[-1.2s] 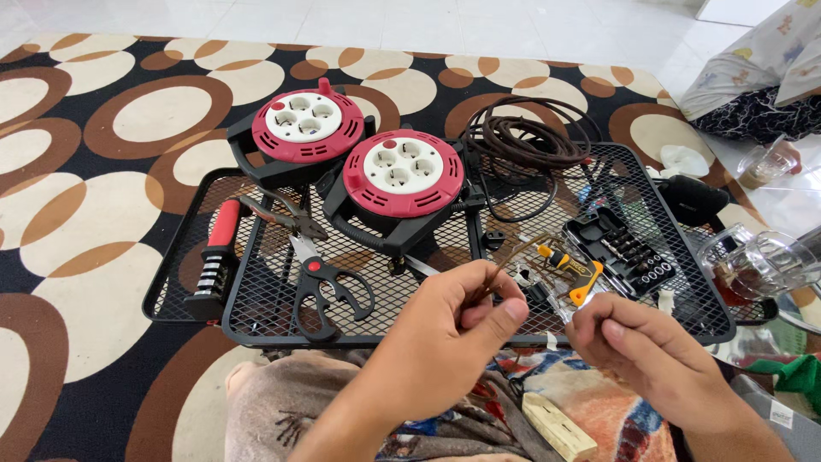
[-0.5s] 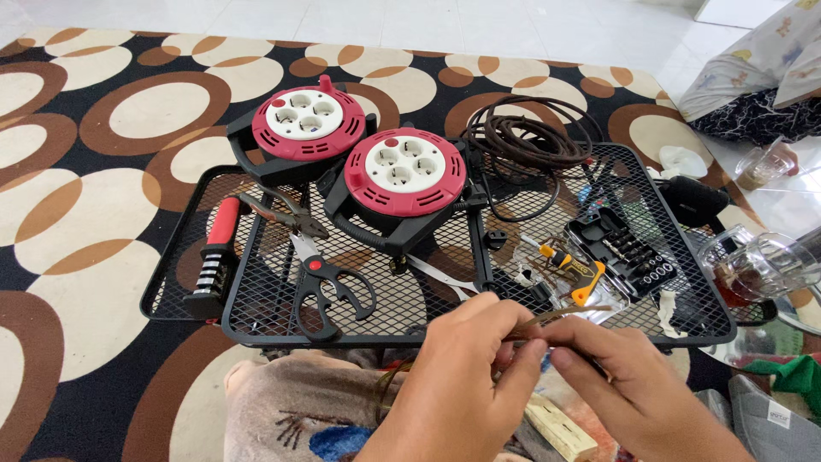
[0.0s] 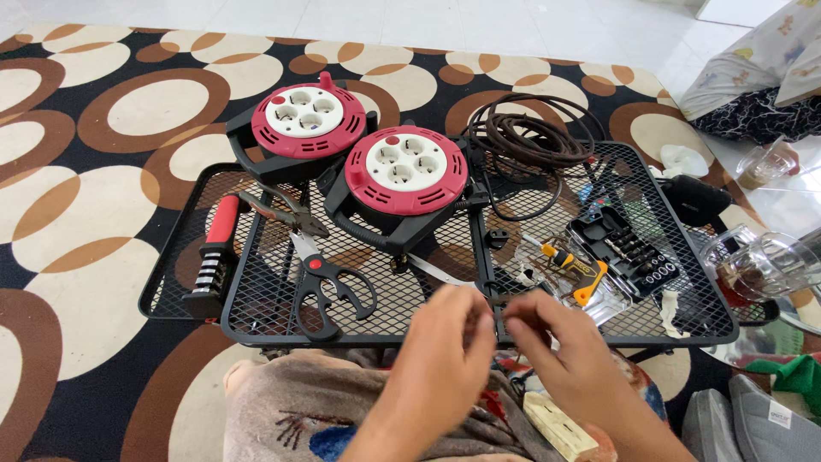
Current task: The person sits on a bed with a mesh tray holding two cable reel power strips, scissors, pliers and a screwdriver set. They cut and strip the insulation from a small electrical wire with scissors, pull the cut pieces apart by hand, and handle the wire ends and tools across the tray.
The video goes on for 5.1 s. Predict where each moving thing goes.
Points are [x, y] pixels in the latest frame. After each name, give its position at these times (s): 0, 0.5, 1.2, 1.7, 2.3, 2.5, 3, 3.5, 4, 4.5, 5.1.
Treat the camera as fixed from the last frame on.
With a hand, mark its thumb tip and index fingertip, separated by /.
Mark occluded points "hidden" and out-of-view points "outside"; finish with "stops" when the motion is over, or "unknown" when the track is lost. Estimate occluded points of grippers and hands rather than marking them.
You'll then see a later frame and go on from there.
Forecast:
thin brown electrical wire: [498, 308] [439, 382] stops
left hand: [490, 316]/[483, 316] [456, 280]/[451, 283] [456, 284]/[450, 288] [453, 281]/[448, 286] [457, 286]/[450, 290] [457, 286]/[446, 290] [457, 286]/[444, 291] [457, 287]/[447, 292] [456, 278]/[444, 292] [457, 278]/[448, 288] [456, 276]/[448, 286]
right hand: [513, 326]/[510, 318] [482, 287]/[481, 282] [474, 291]/[479, 289] [475, 289]/[478, 285] [483, 284]/[482, 281] stops

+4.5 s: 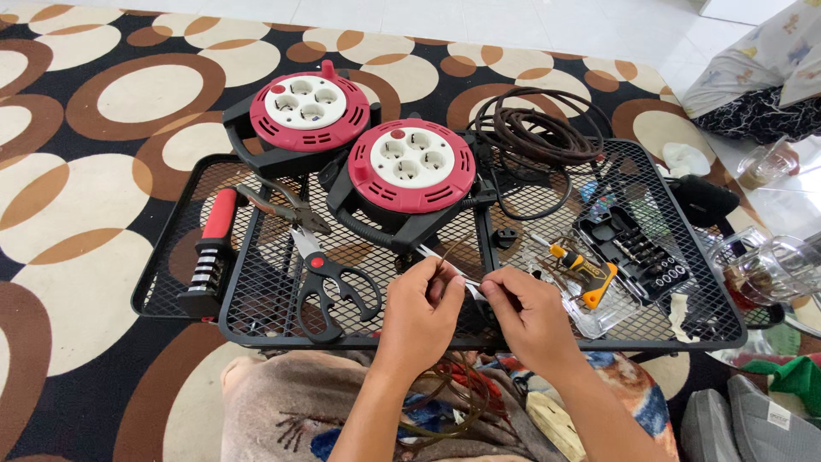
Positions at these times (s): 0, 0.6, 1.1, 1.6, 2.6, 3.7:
left hand: [461, 278]/[452, 287] [460, 276]/[452, 285] [464, 288]/[457, 289] [453, 275]/[456, 276] [431, 261]/[452, 246] [445, 264]/[457, 275]
right hand: [487, 285]/[487, 287] [485, 287]/[484, 285] [484, 294]/[481, 286] [504, 280]/[499, 278] [628, 291]/[635, 282] [494, 316]/[481, 284]

